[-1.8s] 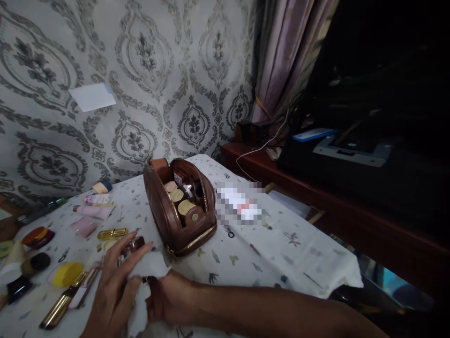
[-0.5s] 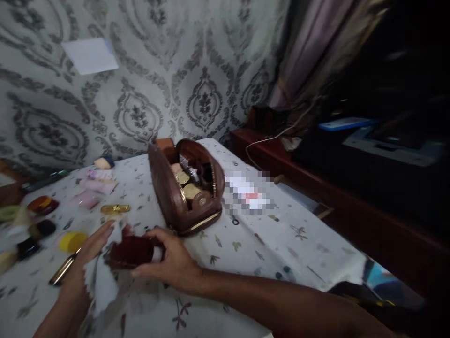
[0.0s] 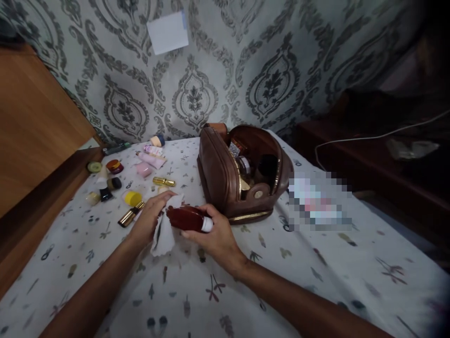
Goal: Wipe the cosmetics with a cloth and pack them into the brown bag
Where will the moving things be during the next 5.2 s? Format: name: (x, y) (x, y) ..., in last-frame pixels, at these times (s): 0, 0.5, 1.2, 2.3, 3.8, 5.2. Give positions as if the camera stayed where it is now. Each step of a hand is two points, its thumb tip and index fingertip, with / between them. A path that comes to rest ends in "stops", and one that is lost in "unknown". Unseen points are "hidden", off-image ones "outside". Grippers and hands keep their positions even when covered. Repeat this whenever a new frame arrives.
white wiping cloth: (164, 230) (169, 228) (185, 219) (193, 209) (185, 236) (176, 216)
left hand: (174, 197)/(178, 203) (179, 200)/(181, 205) (183, 214)/(186, 208) (185, 209)/(192, 196) (184, 210)/(193, 207) (171, 201)/(179, 202)
right hand: (181, 232)/(190, 214) (190, 223)/(192, 213) (182, 240)/(181, 227) (190, 229)/(188, 220) (194, 223)/(189, 216) (190, 219)/(187, 210)

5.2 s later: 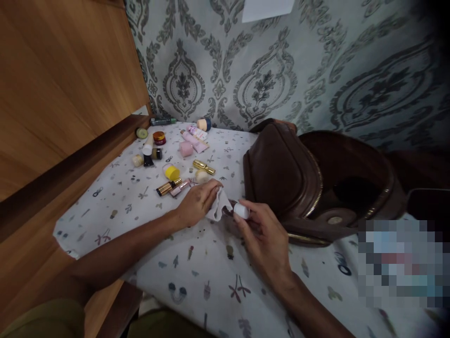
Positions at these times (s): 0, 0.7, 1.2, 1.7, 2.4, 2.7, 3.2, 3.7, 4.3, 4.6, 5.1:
dark red bottle with white cap: (233, 207) (234, 214) (231, 217) (232, 216) (227, 209) (232, 213) (233, 212) (239, 201) (263, 211) (285, 222) (306, 241)
white wiping cloth: (219, 205) (222, 223) (218, 223) (220, 228) (215, 210) (221, 225) (224, 214) (229, 205) (244, 205) (261, 208) (274, 220)
left hand: (220, 189)/(224, 193) (227, 201)/(224, 200) (226, 201)/(219, 196) (231, 212)/(222, 200) (217, 188)/(216, 189) (231, 210)/(223, 194) (222, 221)/(225, 199) (216, 191)/(232, 187) (227, 186)/(239, 184) (246, 198)/(251, 185) (263, 225)/(263, 198)
right hand: (238, 215)/(236, 204) (231, 217)/(235, 216) (226, 221)/(230, 214) (227, 220)/(231, 217) (225, 223)/(228, 216) (229, 219)/(231, 218) (230, 214)/(233, 217) (241, 212)/(241, 209) (271, 224)/(264, 218) (302, 238)/(288, 230) (354, 263)/(312, 257)

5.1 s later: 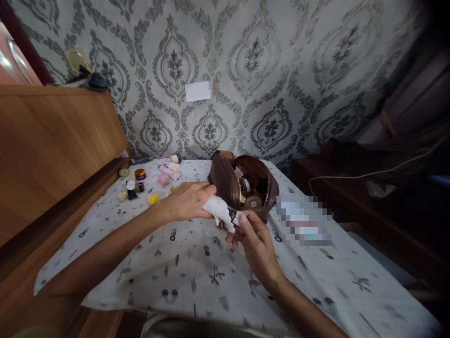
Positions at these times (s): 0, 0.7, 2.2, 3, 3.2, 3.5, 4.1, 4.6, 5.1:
dark red bottle with white cap: (231, 215) (236, 212) (271, 172) (260, 194) (261, 200) (261, 204) hidden hidden hidden
white wiping cloth: (219, 210) (222, 201) hidden (264, 240) (264, 241) (263, 240) (259, 239) (256, 235) (251, 233)
left hand: (214, 215)/(211, 199) (230, 209)/(221, 199) (236, 221)/(256, 211) (227, 235)/(257, 231) (227, 236)/(258, 231) (232, 235)/(256, 231) (237, 232)/(255, 229) (237, 230)/(254, 227) (231, 228)/(247, 225)
right hand: (240, 213)/(236, 223) (250, 214)/(244, 222) (287, 161)/(292, 162) (252, 181)/(266, 181) (256, 193)/(264, 190) (255, 196)/(267, 196) (256, 198)/(258, 198) (257, 196)/(258, 197) (268, 192)/(264, 198)

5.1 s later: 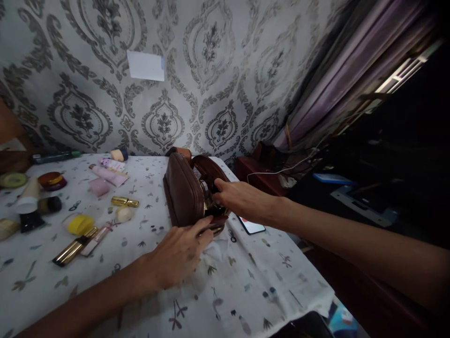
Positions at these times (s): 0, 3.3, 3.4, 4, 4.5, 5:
white wiping cloth: (213, 249) (152, 256) (153, 256) (146, 245) (142, 259) (150, 259)
left hand: (192, 247)/(208, 239) (154, 256)/(155, 255) (153, 257)/(155, 254) (145, 247)/(142, 237) unknown

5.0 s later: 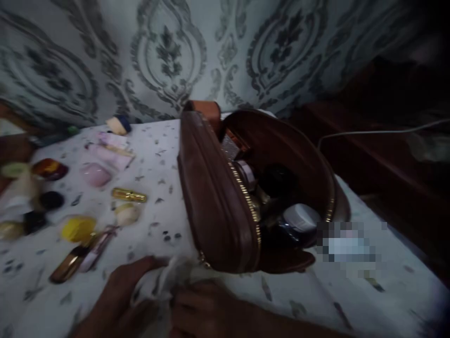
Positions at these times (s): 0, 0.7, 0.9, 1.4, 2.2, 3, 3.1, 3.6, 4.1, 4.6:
white wiping cloth: (162, 286) (154, 292) (141, 285) (141, 288) (137, 294) (125, 283) (127, 285) (125, 290) (126, 284) (126, 290)
left hand: (144, 294)/(153, 267) (151, 305)/(150, 305) (141, 294)/(145, 292) (136, 297)/(156, 266) (134, 297)/(142, 291) (130, 284)/(143, 273) (130, 285)/(144, 271) (137, 279)/(147, 270) (142, 274)/(147, 264) (143, 279)/(151, 274)
right hand: outside (153, 328)/outside (131, 322)/outside (129, 334)/outside (130, 333)/outside (130, 330)/outside (130, 330)/outside (137, 326)/outside outside/(151, 334) (133, 337)/(153, 337)

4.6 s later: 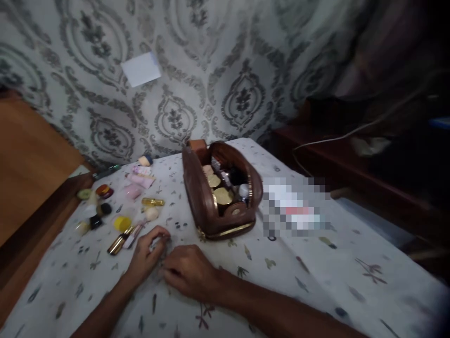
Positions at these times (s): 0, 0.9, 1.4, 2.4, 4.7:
white wiping cloth: (155, 244) (97, 225) (113, 225) hidden hidden
small pale yellow jar: (84, 227) (84, 227) (84, 227) (78, 228) (160, 270)
left hand: (164, 237)/(168, 241) (101, 222)/(107, 213) (118, 222)/(122, 215) (80, 224)/(73, 224) unknown
right hand: (158, 274)/(170, 280) (156, 264)/(175, 274) (156, 264)/(175, 275) (156, 264)/(176, 274) (149, 287)/(158, 257)

